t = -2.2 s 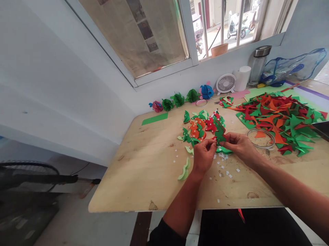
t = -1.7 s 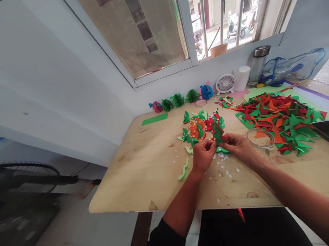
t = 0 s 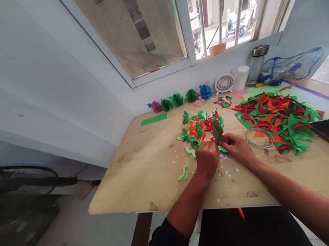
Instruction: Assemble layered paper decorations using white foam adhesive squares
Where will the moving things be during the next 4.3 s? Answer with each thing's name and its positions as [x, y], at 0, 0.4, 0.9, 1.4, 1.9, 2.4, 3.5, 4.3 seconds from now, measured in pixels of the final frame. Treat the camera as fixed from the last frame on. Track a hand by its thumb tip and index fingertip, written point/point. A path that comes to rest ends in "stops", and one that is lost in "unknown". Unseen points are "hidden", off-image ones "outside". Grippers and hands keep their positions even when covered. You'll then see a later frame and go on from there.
layered green and red paper decoration: [217, 131] [218, 134] [219, 132] [221, 130] [222, 128] [222, 130] [217, 139] [225, 131]
left hand: [215, 146]/[217, 147] [216, 145]/[215, 148] [217, 142]/[216, 147] [220, 150]/[217, 154] [230, 169]/[230, 171] [230, 169]/[234, 168] [217, 140]/[216, 139] [181, 142]/[183, 141]
right hand: [219, 142]/[222, 146] [218, 144]/[225, 146] [218, 142]/[224, 144] [220, 140]/[226, 142] [221, 138]/[225, 140] [221, 142]/[225, 142] [216, 145]/[218, 147] [228, 139]/[225, 139]

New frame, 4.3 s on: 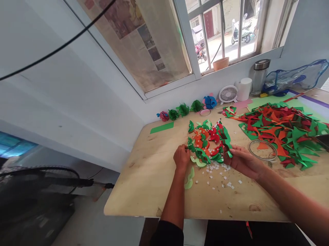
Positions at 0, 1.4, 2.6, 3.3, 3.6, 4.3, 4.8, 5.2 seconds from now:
layered green and red paper decoration: [227, 143] [226, 144] [223, 147] [219, 150] [220, 151] [218, 154] stops
wavy green paper cutout: [191, 146] [204, 156] [224, 169] [221, 163] [212, 159] [219, 155] hidden hidden
left hand: [187, 151]/[188, 149] [203, 149]/[200, 149] [219, 159]/[218, 161] [217, 158]/[216, 160] [209, 158]/[207, 159] [217, 154]/[214, 155] stops
right hand: [229, 151]/[227, 150] [227, 151]/[222, 150] [226, 155]/[220, 153] [222, 158]/[218, 158] [222, 155]/[220, 157] [220, 159]/[218, 162] stops

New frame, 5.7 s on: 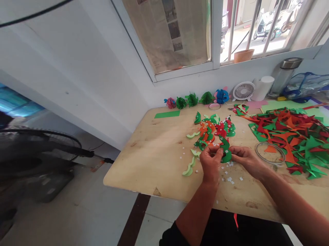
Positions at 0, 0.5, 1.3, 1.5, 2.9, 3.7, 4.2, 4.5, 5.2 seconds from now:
layered green and red paper decoration: [225, 150] [225, 151] [223, 152] [224, 154] [232, 159] [230, 158] [238, 167] [237, 166] [230, 161]
left hand: [222, 148]/[220, 150] [224, 150]/[221, 146] [220, 151]/[218, 148] [221, 155]/[221, 151] [228, 158]/[228, 155] [224, 151]/[220, 145] [232, 157]/[228, 151] [232, 155]/[230, 148] [225, 146]/[230, 145]
right hand: [228, 156]/[224, 158] [228, 158]/[224, 161] [227, 160]/[219, 156] [230, 151]/[224, 148] [231, 148]/[228, 153] [231, 150]/[229, 155] [232, 155]/[230, 159] [232, 153]/[230, 158] [228, 153]/[228, 159]

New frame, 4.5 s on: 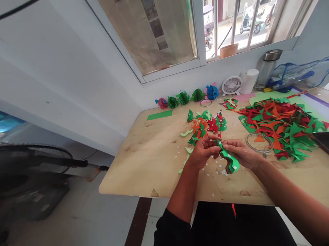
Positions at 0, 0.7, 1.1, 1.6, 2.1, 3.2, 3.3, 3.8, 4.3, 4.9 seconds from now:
layered green and red paper decoration: [228, 158] [222, 155] [222, 156] [221, 151] [220, 151] [220, 143] [220, 143] [219, 142] [218, 144] [215, 144]
left hand: [222, 149]/[221, 142] [216, 140]/[221, 139] [212, 140]/[217, 131] [212, 144]/[214, 144] [218, 149]/[217, 152] [223, 158]/[220, 150] [222, 157]/[220, 150] [220, 154]/[218, 151] [218, 154]/[217, 156] [216, 144]/[214, 144]

